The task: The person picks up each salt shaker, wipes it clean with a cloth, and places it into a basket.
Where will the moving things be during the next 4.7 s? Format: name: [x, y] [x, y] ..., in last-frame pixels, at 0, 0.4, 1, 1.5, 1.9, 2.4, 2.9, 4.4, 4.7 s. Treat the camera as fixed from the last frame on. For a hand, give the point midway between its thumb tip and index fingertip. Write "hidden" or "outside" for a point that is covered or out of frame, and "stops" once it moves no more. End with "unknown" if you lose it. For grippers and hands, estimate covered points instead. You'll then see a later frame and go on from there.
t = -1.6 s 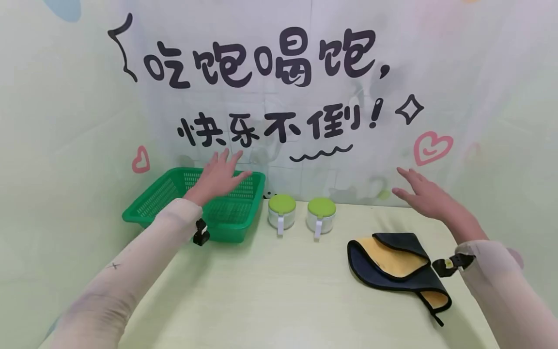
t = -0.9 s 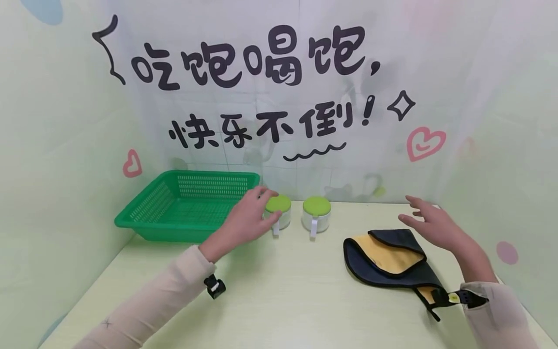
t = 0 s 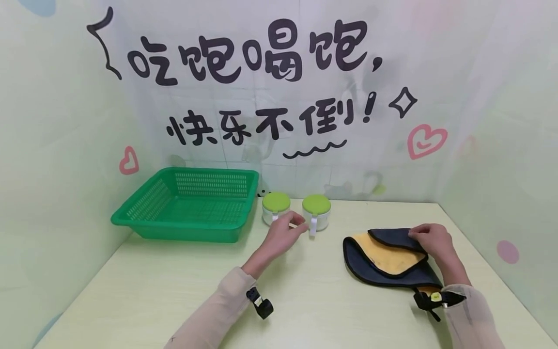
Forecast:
salt shaker with green lid: [316, 211] [316, 211] [316, 211] [316, 211] [316, 211] [317, 211] [315, 214] [323, 200] [325, 200]
navy and yellow cloth: [391, 261] [391, 261] [391, 259] [391, 258] [393, 251] [397, 236] [398, 229] [386, 229] [383, 228]
left hand: [299, 223] [300, 222] [304, 220] [306, 223] [309, 224] [311, 224] [309, 225] [300, 204] [302, 204]

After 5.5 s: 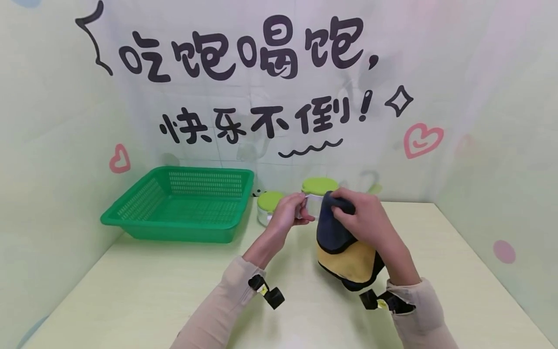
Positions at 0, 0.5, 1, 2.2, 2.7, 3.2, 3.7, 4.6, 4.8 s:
navy and yellow cloth: [346, 246] [340, 254] [343, 262] [346, 257] [345, 257] [347, 259] [347, 253] [350, 249] [352, 253]
right hand: [324, 203] [313, 214] [313, 225] [319, 218] [318, 219] [319, 221] [322, 213] [329, 207] [328, 213]

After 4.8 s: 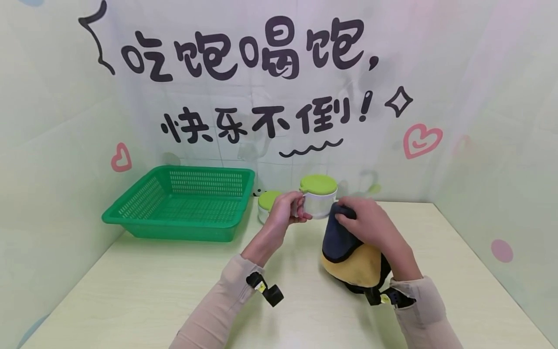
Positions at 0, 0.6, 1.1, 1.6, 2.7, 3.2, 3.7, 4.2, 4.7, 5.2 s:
salt shaker with green lid: [318, 196] [320, 198] [319, 197] [320, 199] [323, 202] [322, 202] [323, 203] [325, 204] [327, 206] [328, 207]
right hand: [328, 212] [335, 205] [330, 216] [334, 205] [337, 201] [333, 211] [336, 202] [333, 209] [338, 201] [336, 208]

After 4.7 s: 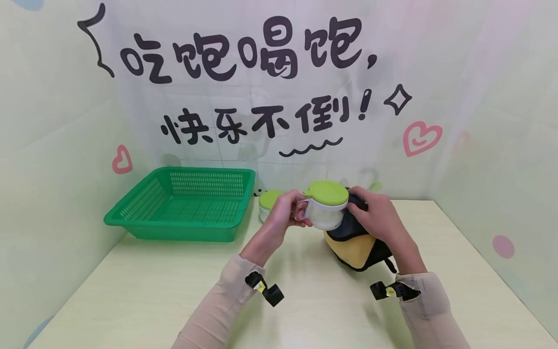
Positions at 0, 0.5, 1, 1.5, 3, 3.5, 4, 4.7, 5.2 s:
salt shaker with green lid: [327, 205] [328, 206] [331, 208] [332, 213] [336, 224] [336, 228] [338, 237] [338, 239] [332, 230]
navy and yellow cloth: [357, 241] [359, 248] [357, 244] [358, 246] [359, 255] [361, 258] [367, 260] [366, 262] [365, 253]
left hand: [293, 205] [293, 205] [293, 205] [293, 207] [295, 210] [294, 212] [298, 215] [297, 216] [291, 211]
right hand: [338, 200] [336, 207] [338, 205] [339, 206] [335, 218] [334, 222] [327, 221] [329, 220] [336, 213]

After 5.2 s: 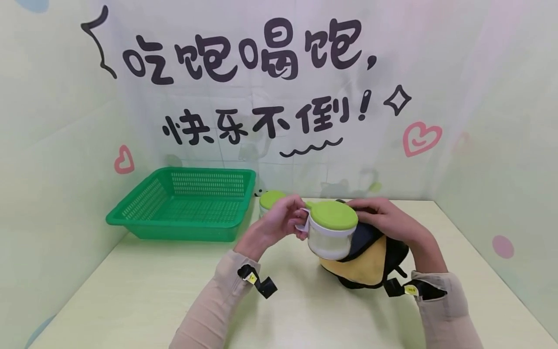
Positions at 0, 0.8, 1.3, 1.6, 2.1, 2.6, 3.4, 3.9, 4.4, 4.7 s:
salt shaker with green lid: [332, 229] [331, 218] [323, 208] [322, 205] [326, 207] [328, 208] [334, 210] [329, 203] stops
navy and yellow cloth: [365, 252] [364, 246] [364, 245] [365, 244] [366, 244] [367, 243] [366, 243] [367, 248] [370, 240] [368, 249]
left hand: [292, 210] [291, 206] [285, 201] [285, 200] [290, 202] [293, 207] [300, 210] [296, 203] stops
right hand: [336, 213] [341, 205] [342, 205] [341, 205] [343, 204] [344, 205] [345, 204] [343, 211] [347, 202] [341, 213]

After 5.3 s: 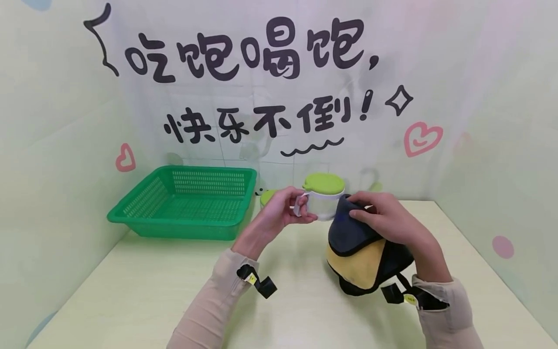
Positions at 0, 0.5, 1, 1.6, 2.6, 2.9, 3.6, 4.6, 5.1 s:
salt shaker with green lid: [324, 196] [326, 194] [325, 198] [318, 196] [214, 186] [194, 184] [188, 192] stops
navy and yellow cloth: [363, 247] [343, 253] [354, 255] [362, 245] [370, 238] stops
left hand: [294, 197] [298, 200] [296, 201] [287, 199] [190, 190] [173, 182] [169, 184] [176, 198] [174, 197]
right hand: [338, 209] [319, 214] [329, 216] [341, 207] [354, 201] [354, 201] [352, 202] stops

